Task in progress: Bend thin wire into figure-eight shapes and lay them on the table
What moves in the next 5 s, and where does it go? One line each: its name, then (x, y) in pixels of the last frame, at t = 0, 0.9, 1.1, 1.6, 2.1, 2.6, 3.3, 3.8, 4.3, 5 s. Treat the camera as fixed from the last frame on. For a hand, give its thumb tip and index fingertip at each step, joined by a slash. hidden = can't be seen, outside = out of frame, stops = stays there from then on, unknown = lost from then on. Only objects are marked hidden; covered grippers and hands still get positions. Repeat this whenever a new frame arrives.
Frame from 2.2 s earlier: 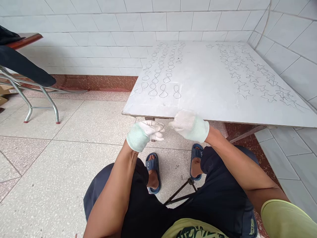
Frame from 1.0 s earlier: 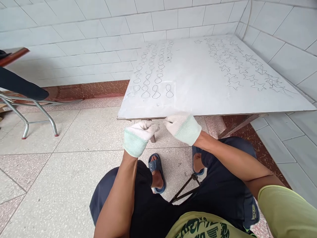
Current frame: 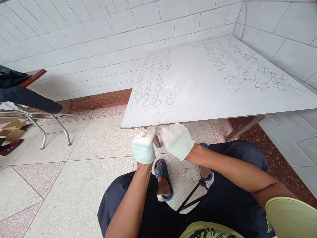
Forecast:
left hand: (155, 128)/(155, 136) (156, 126)/(156, 127) (156, 128)/(155, 129) (157, 128)/(157, 133) (155, 128)/(157, 129) (155, 129)/(156, 131) (155, 128)/(157, 131) (156, 131)/(156, 135) (157, 130)/(157, 137) (158, 135)/(156, 142)
right hand: (161, 134)/(161, 136) (161, 129)/(162, 130) (162, 129)/(164, 130) (160, 131)/(160, 134) (160, 132)/(162, 136) (162, 132)/(161, 138) (162, 132)/(162, 138) (164, 131)/(167, 138) (163, 134)/(163, 139) (163, 135)/(166, 142)

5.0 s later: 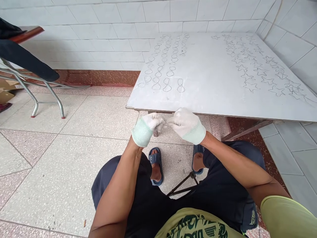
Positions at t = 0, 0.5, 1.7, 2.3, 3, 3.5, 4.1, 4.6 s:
thin wire bent into a figure-eight: (165, 121) (168, 123) (166, 119) (166, 118) (167, 119) (169, 120) (163, 116) (169, 115)
left hand: (165, 120)/(161, 127) (166, 118)/(162, 123) (166, 116)/(162, 120) (163, 118)/(160, 123) (163, 120)/(164, 125) (167, 120)/(167, 128) (163, 112)/(161, 122) (165, 115)/(159, 127)
right hand: (170, 122)/(170, 129) (169, 123)/(171, 130) (170, 119)/(170, 121) (171, 120)/(170, 119) (170, 118)/(171, 121) (169, 120)/(169, 122) (163, 119)/(165, 123) (173, 110)/(177, 119)

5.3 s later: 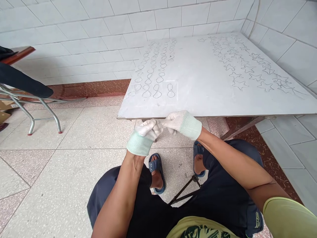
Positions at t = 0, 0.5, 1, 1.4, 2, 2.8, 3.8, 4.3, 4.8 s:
left hand: (156, 120)/(156, 126) (161, 125)/(165, 124) (158, 127)/(159, 124) (158, 132)/(159, 130) (160, 125)/(160, 122) (159, 121)/(160, 122) (154, 118)/(158, 122) (153, 120)/(153, 121) (154, 119)/(155, 120)
right hand: (163, 124)/(168, 129) (165, 116)/(169, 123) (165, 115)/(162, 115) (160, 125)/(159, 129) (162, 125)/(164, 129) (168, 119)/(166, 122) (164, 126)/(164, 128) (164, 127)/(165, 129) (166, 125)/(166, 127)

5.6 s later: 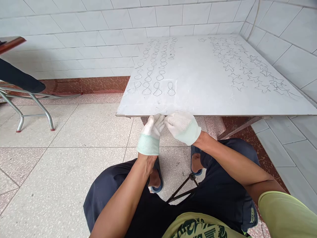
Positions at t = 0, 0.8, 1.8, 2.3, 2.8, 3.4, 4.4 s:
thin wire bent into a figure-eight: (164, 118) (161, 123) (167, 119) (168, 112) (166, 116) (168, 121) (167, 117)
left hand: (152, 114)/(160, 115) (160, 122)/(159, 122) (165, 123)/(168, 129) (164, 122)/(164, 122) (163, 122)/(164, 120) (165, 127)/(168, 128) (160, 119)/(163, 120)
right hand: (166, 122)/(168, 125) (174, 105)/(171, 104) (170, 110)/(170, 116) (171, 105)/(173, 113) (168, 109)/(167, 114) (169, 115)/(168, 120) (172, 112)/(171, 116)

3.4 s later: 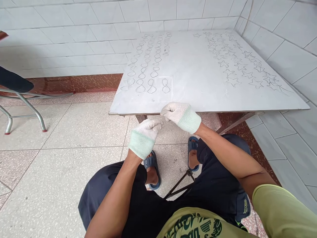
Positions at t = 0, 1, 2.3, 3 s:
left hand: (160, 125)/(163, 125) (154, 117)/(158, 118) (164, 123)/(163, 123) (160, 123)/(163, 124)

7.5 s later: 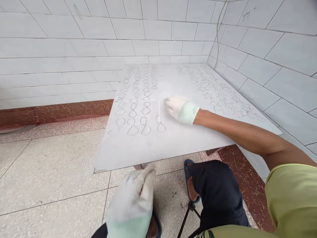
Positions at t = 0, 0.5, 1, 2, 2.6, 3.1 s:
thin wire figure-eight: (160, 124) (166, 144) (172, 158) (167, 173) (167, 174) (171, 171)
left hand: (147, 178)/(155, 167) (154, 172)/(159, 171) (152, 174)/(154, 172) (149, 171)/(152, 171) (143, 170)/(146, 167) (145, 177)/(151, 170)

